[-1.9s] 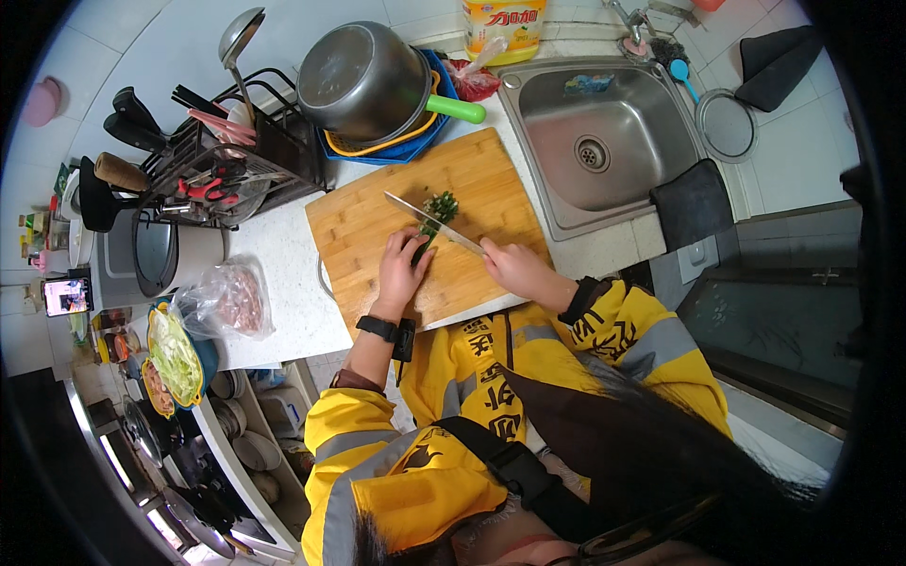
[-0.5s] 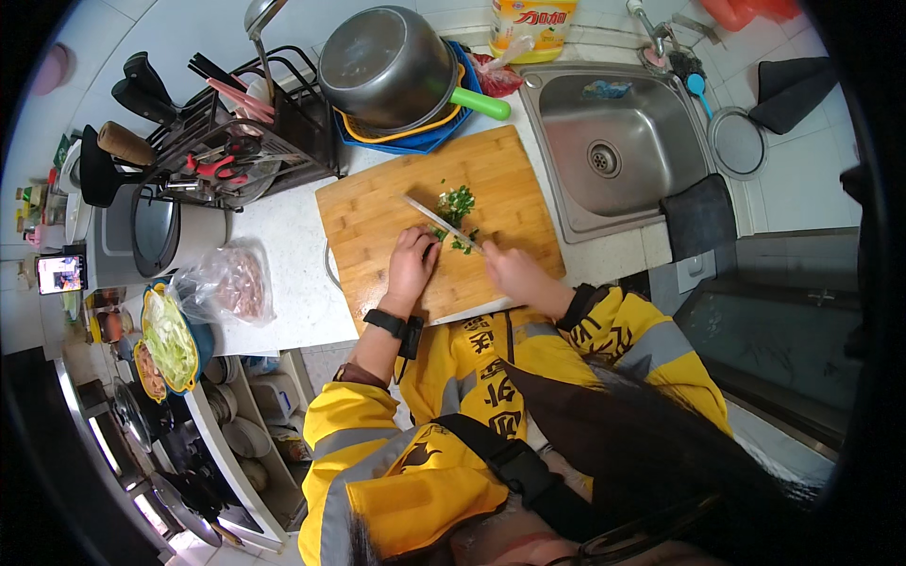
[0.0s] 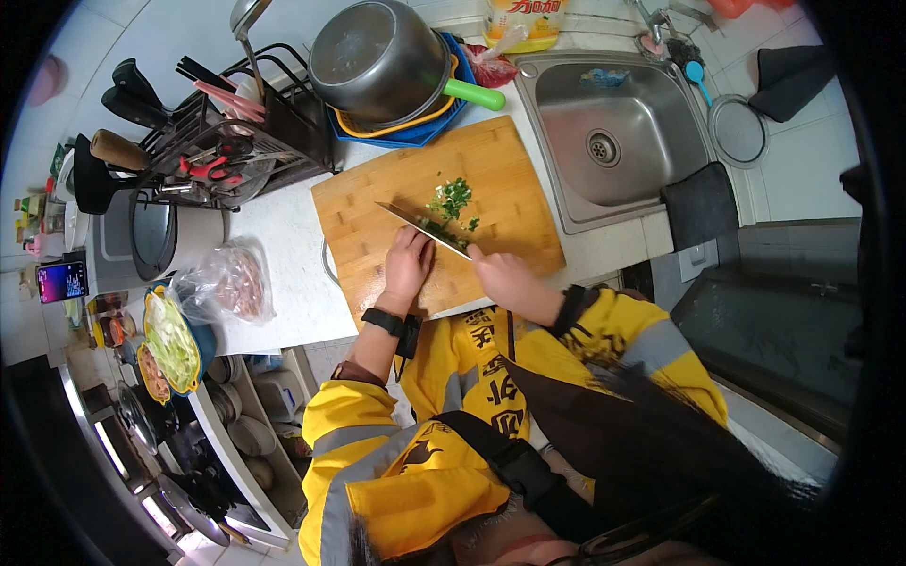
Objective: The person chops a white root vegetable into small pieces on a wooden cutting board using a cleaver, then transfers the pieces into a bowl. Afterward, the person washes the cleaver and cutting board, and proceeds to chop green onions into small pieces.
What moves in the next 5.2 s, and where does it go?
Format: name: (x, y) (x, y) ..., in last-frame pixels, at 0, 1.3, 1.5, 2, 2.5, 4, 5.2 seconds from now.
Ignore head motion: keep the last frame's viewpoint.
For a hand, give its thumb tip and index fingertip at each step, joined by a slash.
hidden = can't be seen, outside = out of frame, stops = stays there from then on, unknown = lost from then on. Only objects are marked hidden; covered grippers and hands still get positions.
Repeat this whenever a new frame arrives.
steel cleaver with black handle: (426, 229) (454, 192) (457, 185) (459, 152) (458, 155) (450, 199) (507, 208)
left hand: (432, 242)/(430, 236) (430, 241)/(425, 234) (414, 250)/(405, 241) (111, 293)/(100, 305) (90, 264)/(80, 288) (103, 274)/(80, 281) (439, 215)/(435, 213)
right hand: (481, 270)/(480, 260) (502, 236)/(505, 216) (508, 225)/(509, 219) (508, 225)/(511, 216) (476, 261)/(490, 236) (464, 268)/(469, 260) (538, 266)/(546, 269)

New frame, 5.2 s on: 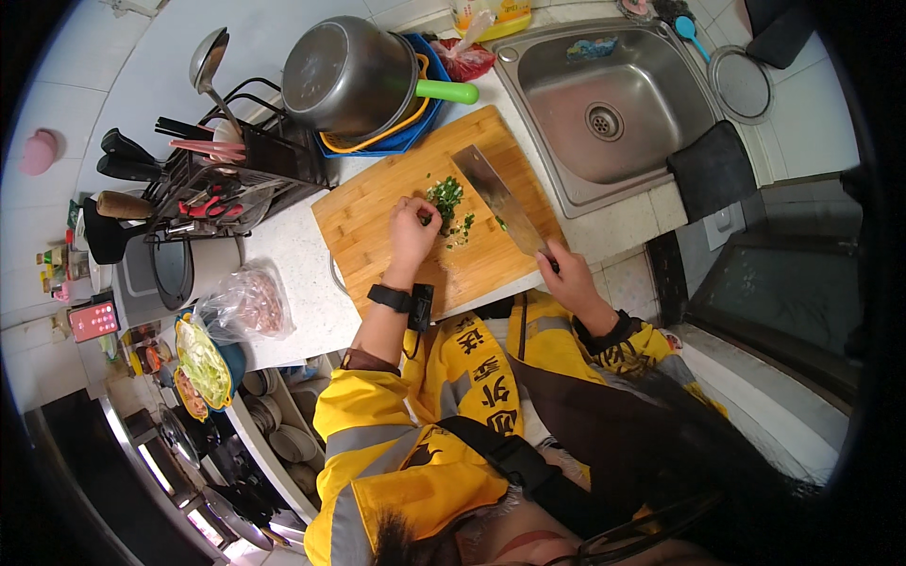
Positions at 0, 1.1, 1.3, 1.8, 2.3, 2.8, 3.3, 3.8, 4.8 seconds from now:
steel cleaver with black handle: (500, 201) (478, 216) (467, 230) (439, 245) (438, 249) (441, 254) (434, 233) (438, 250) (441, 253)
bunch of green onions: (432, 215) (418, 242) stops
left hand: (437, 215)/(433, 213) (420, 245)/(411, 234) (425, 253)/(411, 235) (428, 252)/(416, 243) (427, 252)/(424, 247) (426, 255)/(424, 243) (430, 253)/(426, 247) stops
right hand: (539, 256)/(549, 258) (525, 263)/(532, 264) (517, 273)/(523, 272) (497, 279)/(502, 274) (499, 282)/(502, 279) (504, 296)/(506, 287) (484, 268)/(488, 262) (500, 285)/(501, 279) (498, 284)/(497, 278)

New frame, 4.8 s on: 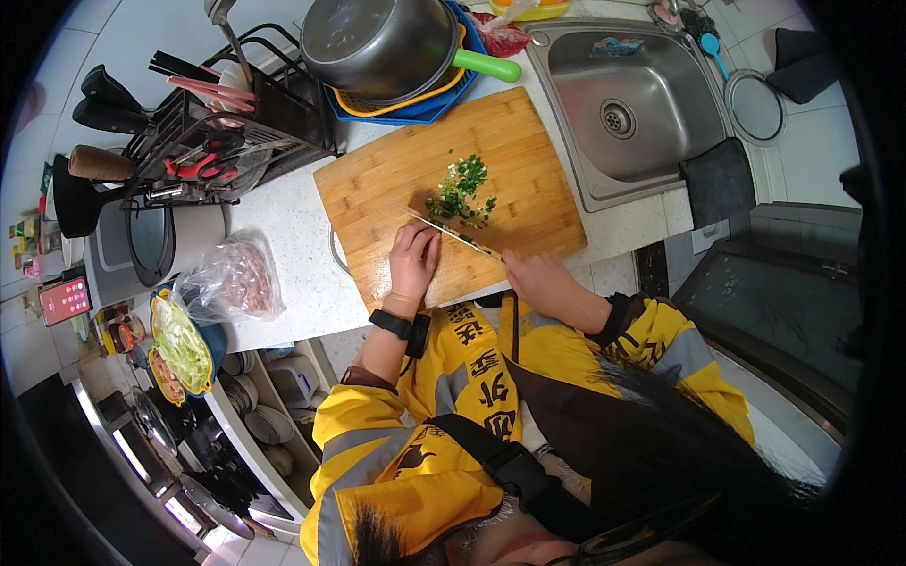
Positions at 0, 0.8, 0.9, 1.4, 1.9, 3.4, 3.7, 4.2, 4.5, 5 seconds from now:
steel cleaver with black handle: (456, 235) (448, 231) (450, 234) (445, 211) (448, 238) (433, 239) (435, 220) (432, 242) (436, 226) (431, 223)
bunch of green onions: (437, 221) (438, 228) (439, 224) (435, 234) (438, 226) (430, 239) (426, 237) (434, 230) (423, 243) (423, 238)
left hand: (437, 238)/(434, 233) (438, 241)/(432, 233) (436, 241)/(432, 234) (436, 244)/(431, 235) (434, 244)/(431, 237) (429, 252)/(426, 247) (429, 249)/(426, 247) (423, 252)/(420, 249) (420, 252)/(418, 246) (415, 252)/(416, 247)
right hand: (514, 272)/(513, 265) (505, 269)/(511, 265) (508, 271)/(511, 266) (494, 252)/(497, 248) (499, 273)/(503, 266) (493, 276)/(495, 271) (482, 258)/(484, 254) (489, 280)/(492, 274) (486, 264)/(490, 262) (480, 260)/(485, 258)

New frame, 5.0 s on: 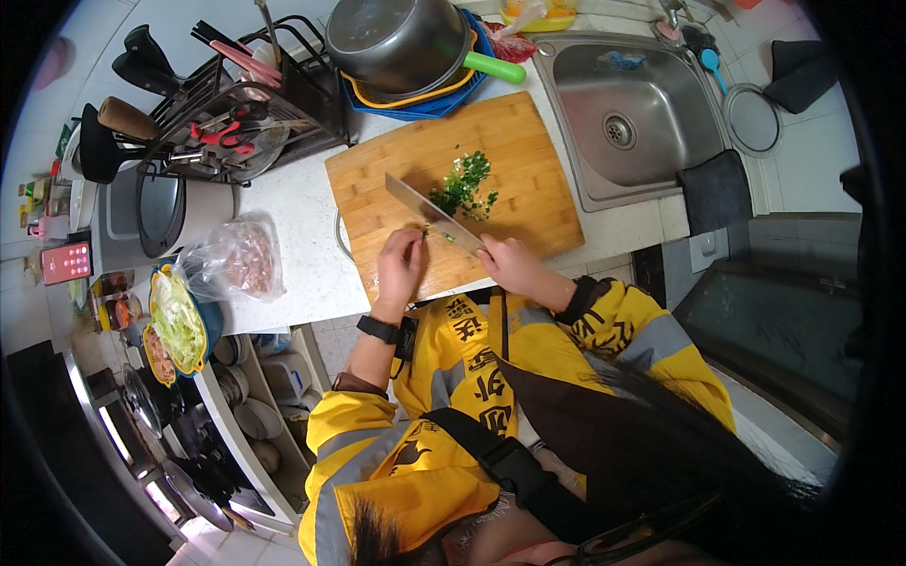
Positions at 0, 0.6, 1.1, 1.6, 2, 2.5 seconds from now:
steel cleaver with black handle: (435, 214) (459, 187) (493, 161) (512, 180) (517, 179) (501, 200)
bunch of green onions: (426, 229) (472, 170) (457, 182) (464, 183) (465, 184) (469, 172)
left hand: (417, 242)/(418, 237) (389, 241)/(384, 233) (492, 236)/(492, 202) (471, 204)/(460, 171) (457, 202)/(449, 172) (445, 219)/(446, 185)
right hand: (480, 251)/(485, 251) (500, 223)/(506, 223) (517, 209)/(519, 217) (542, 227)/(541, 235) (551, 225)/(549, 229) (569, 197)/(553, 182)

